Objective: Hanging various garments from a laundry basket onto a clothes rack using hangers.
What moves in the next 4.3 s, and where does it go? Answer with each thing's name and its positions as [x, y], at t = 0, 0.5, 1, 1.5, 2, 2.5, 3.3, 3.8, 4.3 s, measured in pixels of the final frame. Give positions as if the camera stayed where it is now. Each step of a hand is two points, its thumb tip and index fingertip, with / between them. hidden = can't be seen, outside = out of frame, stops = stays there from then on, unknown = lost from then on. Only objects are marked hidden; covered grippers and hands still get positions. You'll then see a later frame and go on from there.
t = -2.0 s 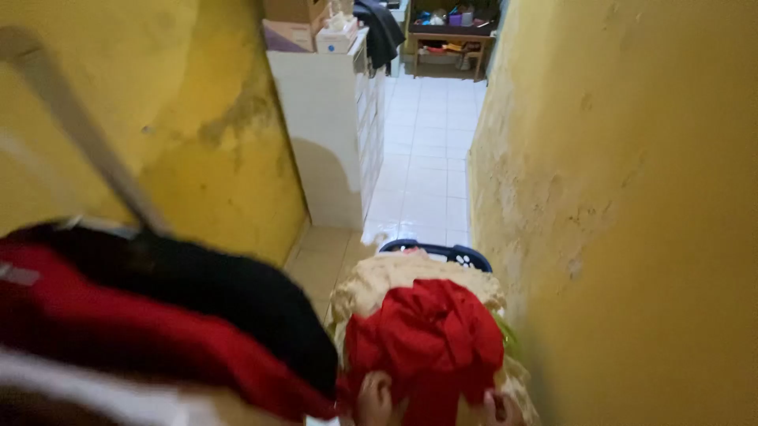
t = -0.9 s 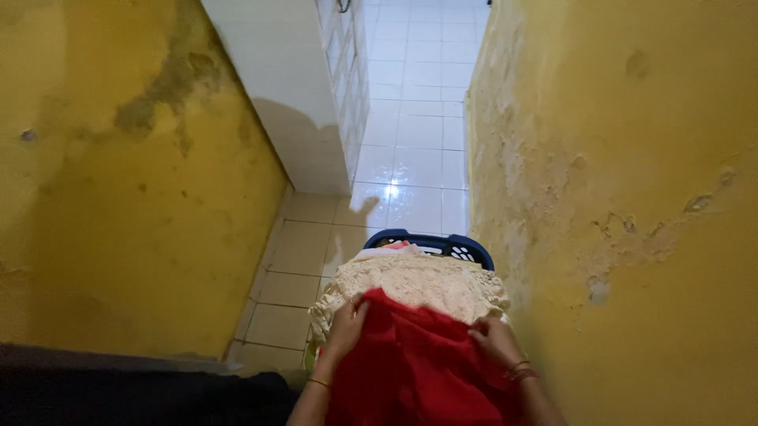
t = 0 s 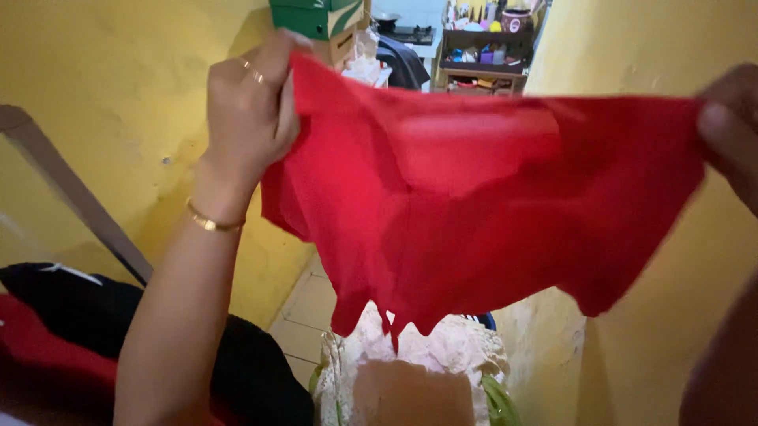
red blouse: [456, 207] [475, 283] [400, 387] [392, 373] [393, 376] [394, 381] [399, 374] stops
left hand: [291, 64]/[302, 51] [319, 111]/[308, 107] [369, 317]/[370, 305] [384, 397]/[382, 371] [387, 362]/[385, 360] [385, 351]/[388, 352] [398, 345]/[397, 353] [382, 337]/[386, 346] [396, 351]/[393, 363]
right hand: [693, 103]/[670, 116] [631, 147]/[611, 160] [471, 328]/[477, 322] [399, 396]/[410, 357] [396, 363]/[397, 359] [402, 366]/[409, 363] [410, 364]/[413, 362] [402, 362]/[414, 372] [409, 365]/[417, 376]

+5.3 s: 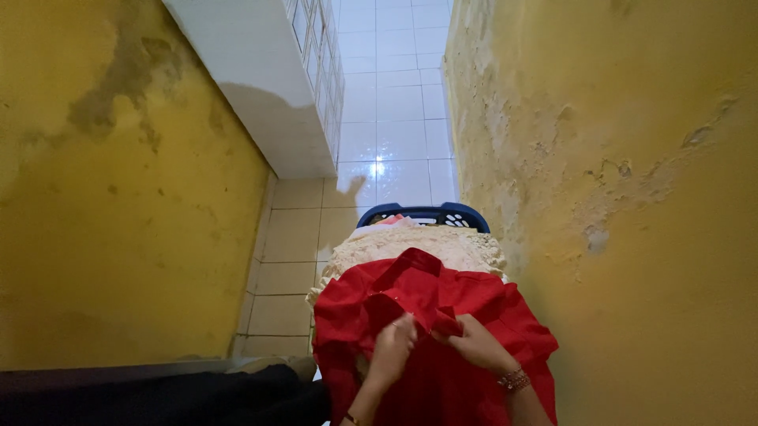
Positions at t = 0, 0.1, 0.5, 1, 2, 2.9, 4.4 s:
left hand: [407, 317]/[412, 330] [422, 326]/[423, 336] [417, 326]/[417, 337] [392, 300]/[402, 297] [394, 307]/[402, 320] [413, 328]/[412, 346] [396, 296]/[405, 313]
right hand: [438, 337]/[429, 330] [440, 338]/[427, 328] [448, 330]/[443, 317] [432, 323]/[430, 308] [432, 326]/[432, 325] [449, 329]/[446, 332] [446, 321]/[457, 284]

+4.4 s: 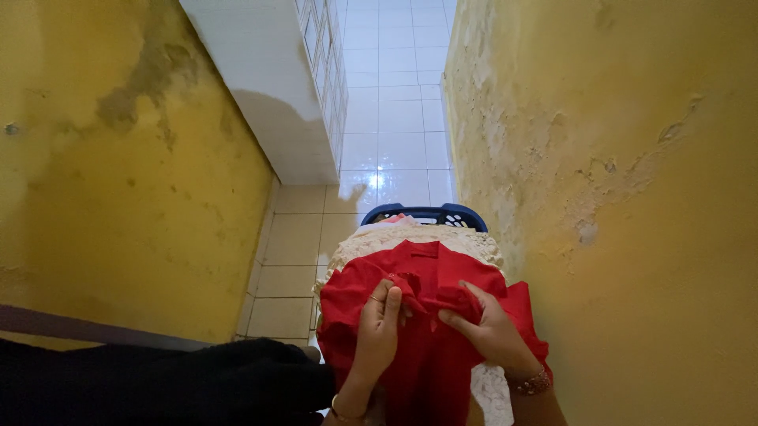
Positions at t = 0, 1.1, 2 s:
red blouse: [426, 331] [429, 328] [432, 310]
left hand: [396, 290]/[405, 307] [390, 406]/[374, 411] [357, 246]/[369, 236]
right hand: [444, 317]/[457, 284] [472, 373]/[474, 352] [501, 260]/[490, 246]

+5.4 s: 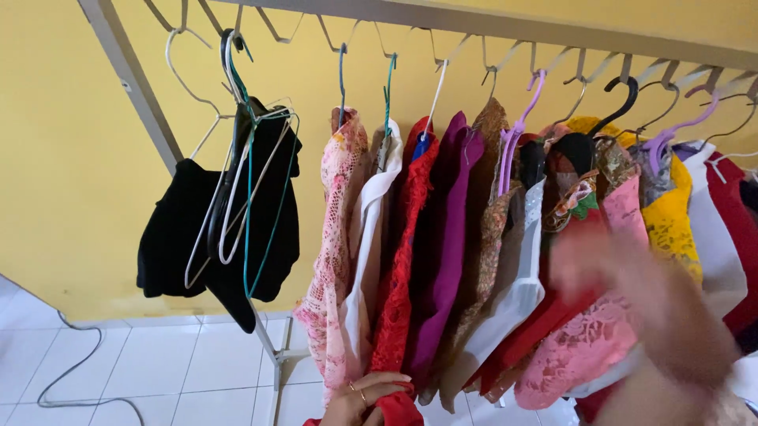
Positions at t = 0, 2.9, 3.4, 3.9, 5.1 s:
red blouse: [394, 412] [510, 398] [565, 371] [535, 388] [506, 387]
purple hanger with brown patterned cloth: [509, 154] hidden [648, 383] [700, 400] [561, 321]
left hand: [373, 414]/[401, 397] [495, 313]/[542, 278] outside [439, 322]/[442, 303] [546, 368]/[515, 317]

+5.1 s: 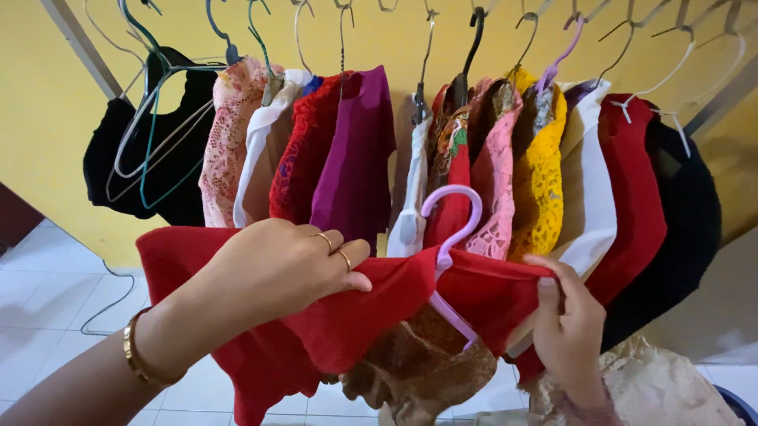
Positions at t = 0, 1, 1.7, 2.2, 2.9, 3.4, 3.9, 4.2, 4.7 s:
red blouse: [355, 314] [263, 286] [328, 338] [378, 391] [387, 344] [405, 358] [494, 423] outside outside
purple hanger with brown patterned cloth: [443, 270] [332, 203] [341, 244] [447, 348] [508, 382] [541, 401] outside outside outside
left hand: [361, 287]/[351, 245] [243, 226]/[220, 201] [300, 255]/[304, 235] [384, 318]/[395, 294] [381, 278]/[398, 251] [416, 271]/[435, 241] [510, 380]/[547, 362] outside outside
right hand: [545, 273]/[539, 258] [413, 329]/[451, 305] [484, 408]/[493, 378] [499, 350]/[521, 285] [554, 353]/[536, 352] [630, 389]/[597, 377] outside outside outside

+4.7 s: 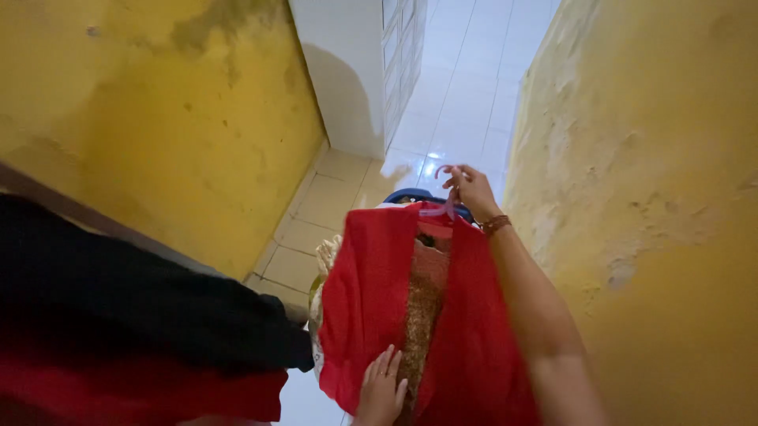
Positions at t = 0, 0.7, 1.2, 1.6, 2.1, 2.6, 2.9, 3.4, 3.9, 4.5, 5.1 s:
red blouse: [409, 314] [406, 309] [432, 310] [430, 310] [425, 311] [425, 313] [425, 313] [423, 321] [420, 326] stops
purple hanger with brown patterned cloth: [447, 211] [446, 234] stops
left hand: [405, 378]/[396, 348] [394, 307]/[391, 302] [406, 301]/[406, 298] [416, 293]/[416, 291] [420, 296]/[419, 295] [415, 310]/[410, 304] [410, 321]/[410, 317] [414, 327]/[415, 321] [414, 335]/[417, 325] [407, 347]/[405, 343] [414, 352]/[416, 344]
right hand: [453, 167]/[443, 172] [447, 306]/[459, 304] [437, 291]/[441, 285] [432, 288]/[438, 282] [428, 292]/[433, 289] [437, 288]/[445, 283] [432, 318]/[439, 310] [429, 322]/[431, 322] [430, 325]/[428, 326] [428, 345]/[435, 338] [426, 346]/[425, 347]

